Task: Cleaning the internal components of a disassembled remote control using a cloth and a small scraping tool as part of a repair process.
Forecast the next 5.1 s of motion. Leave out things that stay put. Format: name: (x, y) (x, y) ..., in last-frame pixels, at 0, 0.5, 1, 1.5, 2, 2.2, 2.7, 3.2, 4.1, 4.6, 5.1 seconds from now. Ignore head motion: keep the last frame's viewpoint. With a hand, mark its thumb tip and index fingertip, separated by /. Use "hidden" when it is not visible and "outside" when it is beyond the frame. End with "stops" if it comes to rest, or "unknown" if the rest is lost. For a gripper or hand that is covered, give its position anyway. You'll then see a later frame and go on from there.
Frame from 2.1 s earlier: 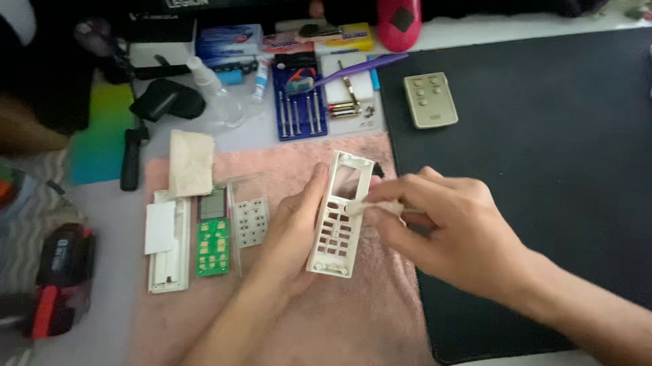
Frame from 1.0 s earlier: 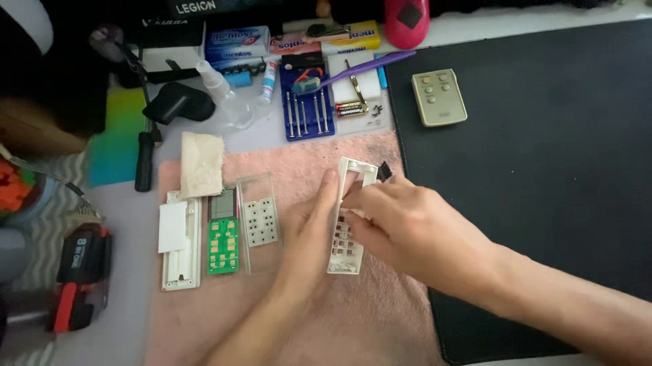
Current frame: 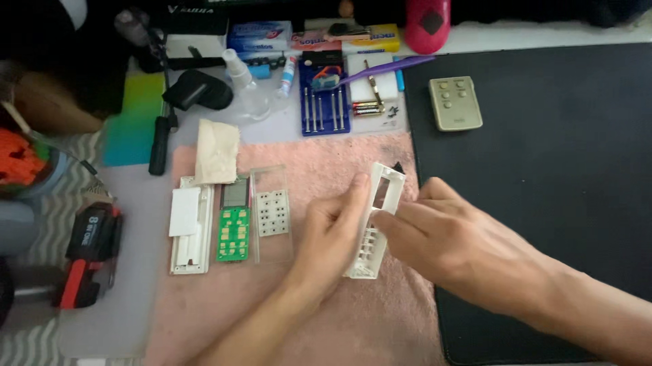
white remote control front shell: (374, 221) (353, 207) (351, 210) (365, 217) (369, 204) (375, 201) (373, 205) (382, 207) (380, 208) (374, 205) (379, 207)
thin scraping tool wrapped in cloth: hidden (419, 202) (421, 198) (400, 215) (372, 198) (394, 201) (399, 208) (412, 215) (412, 205) (411, 200) (400, 206)
left hand: (365, 179)/(358, 234) (328, 165)/(381, 179) (314, 160)/(379, 196) (343, 177)/(369, 171) (358, 181)/(362, 216) (366, 188)/(378, 200) (357, 183)/(379, 182) (365, 181)/(387, 181) (368, 188)/(384, 185) (354, 178)/(381, 180) (362, 182)/(385, 180)
right hand: (394, 222)/(387, 232) (436, 198)/(417, 203) (432, 194)/(448, 224) (390, 223)/(388, 196) (381, 203)/(381, 206) (387, 202)/(387, 200) (383, 206)/(387, 201) (401, 202)/(404, 209) (396, 201)/(400, 199) (395, 196)/(396, 195) (387, 202)/(387, 200)

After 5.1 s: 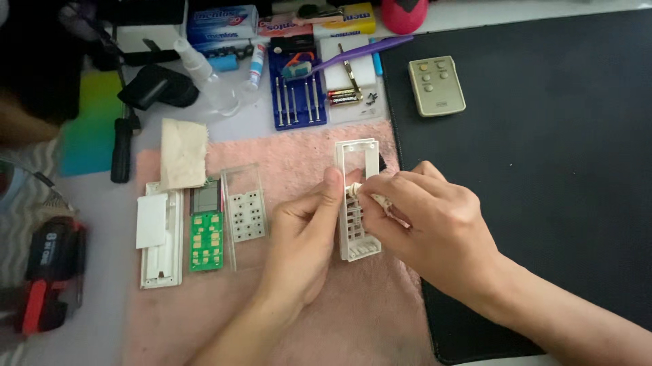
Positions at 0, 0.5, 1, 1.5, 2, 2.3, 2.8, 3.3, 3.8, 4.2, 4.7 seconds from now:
white remote control front shell: (358, 201) (344, 193) (349, 190) (353, 182) (359, 182) (340, 177) (352, 182) (356, 181) (371, 174) (340, 163) (361, 160)
thin scraping tool wrapped in cloth: (379, 200) (388, 200) (368, 206) (374, 202) (380, 202) (384, 202) (387, 201) (379, 202) (407, 198) (410, 198) (407, 185)
left hand: (337, 176)/(364, 172) (312, 161)/(358, 186) (317, 162)/(370, 159) (335, 177)/(376, 148) (343, 188)/(381, 168) (317, 168)/(365, 147) (330, 177)/(365, 161) (339, 178)/(369, 152) (354, 190)/(377, 158) (317, 170)/(373, 159) (363, 192)/(386, 182)
right hand: (365, 196)/(364, 194) (372, 203)/(374, 195) (358, 205)/(356, 203) (359, 204)/(358, 194) (362, 208)/(357, 199) (373, 202)/(370, 196) (374, 200)/(371, 188) (363, 200)/(367, 192) (381, 195)/(382, 187) (389, 196)/(388, 189) (395, 181)/(395, 173)

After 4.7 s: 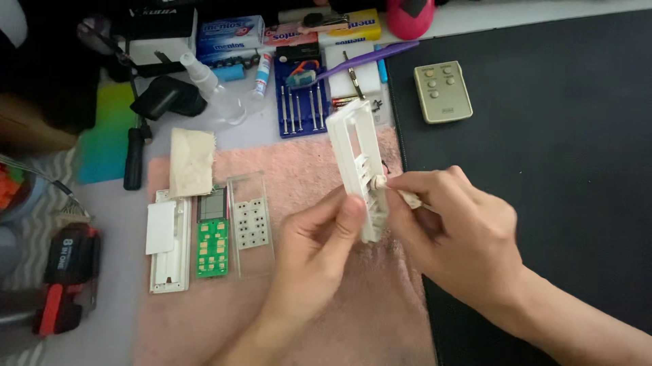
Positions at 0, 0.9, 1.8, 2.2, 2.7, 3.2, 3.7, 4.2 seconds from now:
white remote control front shell: (359, 171) (366, 175) (315, 195) (297, 191) (298, 190) (298, 196) (297, 192) (315, 198)
thin scraping tool wrapped in cloth: (405, 196) (406, 193) (390, 191) (388, 197) (387, 190) (391, 199) (389, 201) (402, 195)
left hand: (360, 203)/(385, 193) (365, 205)/(383, 195) (373, 221)/(353, 177) (357, 198)/(357, 186) (369, 208)/(347, 169) (359, 197)/(348, 192) (360, 203)/(348, 187) (283, 177)/(358, 161)
right hand: (393, 192)/(393, 184) (392, 198)/(386, 196) (399, 189)/(377, 195) (392, 198)/(374, 185) (395, 189)/(380, 189) (382, 207)/(372, 197) (375, 225)/(370, 194) (389, 202)/(391, 189)

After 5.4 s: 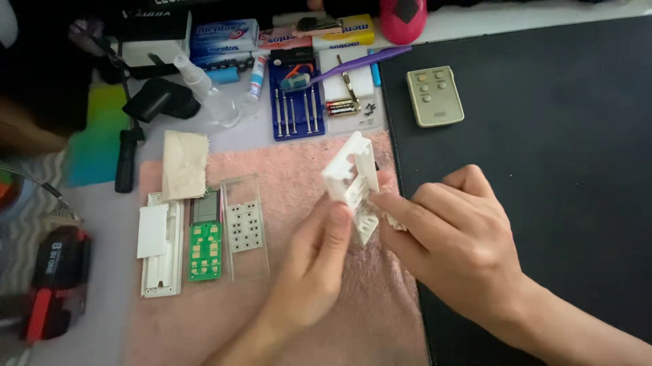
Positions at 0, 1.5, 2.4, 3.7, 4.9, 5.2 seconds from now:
left hand: (347, 206)/(377, 170) (357, 211)/(380, 192) (356, 211)/(367, 189) (359, 223)/(366, 186) (358, 221)/(373, 193) (357, 216)/(372, 194)
right hand: (381, 202)/(377, 198) (377, 217)/(371, 203) (378, 216)/(366, 205) (382, 218)/(376, 205) (386, 227)/(374, 213) (387, 221)/(371, 206)

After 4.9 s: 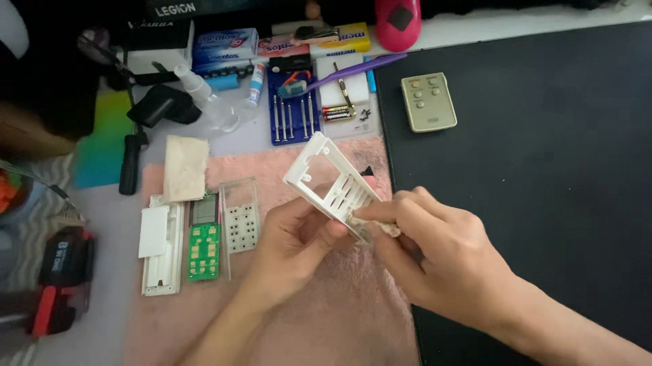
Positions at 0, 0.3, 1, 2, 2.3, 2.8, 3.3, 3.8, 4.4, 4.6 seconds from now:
white remote control front shell: (337, 187) (342, 183) (332, 184) (347, 188) (345, 186) (341, 182) (353, 193) (357, 187) (356, 190) (356, 184)
thin scraping tool wrapped in cloth: (381, 226) (382, 224) (397, 207) (378, 230) (374, 226) (371, 206) (381, 224) (391, 213) (400, 218) (403, 219)
left hand: (347, 225)/(364, 198) (348, 220)/(364, 199) (337, 219)/(361, 192) (347, 223)/(360, 214) (338, 220)/(356, 209) (315, 194)/(339, 181) (334, 201)/(341, 211) (333, 202)/(352, 202) (345, 210)/(357, 209) (341, 205)/(357, 193)
right hand: (376, 230)/(364, 218) (376, 225)/(361, 210) (388, 209)/(371, 199) (370, 230)/(358, 218) (370, 233)/(351, 217) (384, 213)/(359, 193) (376, 226)/(352, 213) (378, 218)/(360, 209) (378, 227)/(352, 213) (373, 217)/(349, 208)

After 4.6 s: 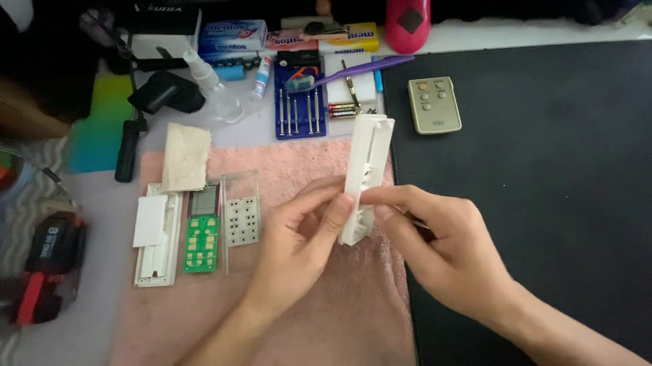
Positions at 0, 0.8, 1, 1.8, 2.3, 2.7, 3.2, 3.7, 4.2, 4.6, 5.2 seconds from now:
white remote control front shell: (366, 180) (370, 172) (371, 174) (372, 177) (336, 159) (348, 170) (354, 178) (350, 174) (335, 162) (344, 166) (343, 170)
thin scraping tool wrapped in cloth: (412, 218) (387, 213) (390, 213) (390, 222) (409, 198) (391, 200) (392, 198) (402, 191) (407, 188) (396, 199) (407, 191)
left hand: (349, 201)/(365, 190) (351, 202)/(359, 204) (355, 205)/(364, 203) (354, 209)/(360, 213) (327, 189)/(337, 162) (351, 206)/(362, 177) (363, 210)/(375, 181) (355, 207)/(370, 181) (338, 192)/(355, 165) (351, 201)/(364, 168) (354, 208)/(368, 188)
right hand: (382, 214)/(357, 204) (369, 215)/(374, 202) (373, 215)/(376, 207) (378, 217)/(380, 215) (397, 191)/(398, 190) (389, 195)/(385, 182) (389, 200)/(390, 191) (386, 198)/(385, 192) (395, 190)/(392, 175) (384, 194)/(393, 184) (390, 186)/(405, 177)

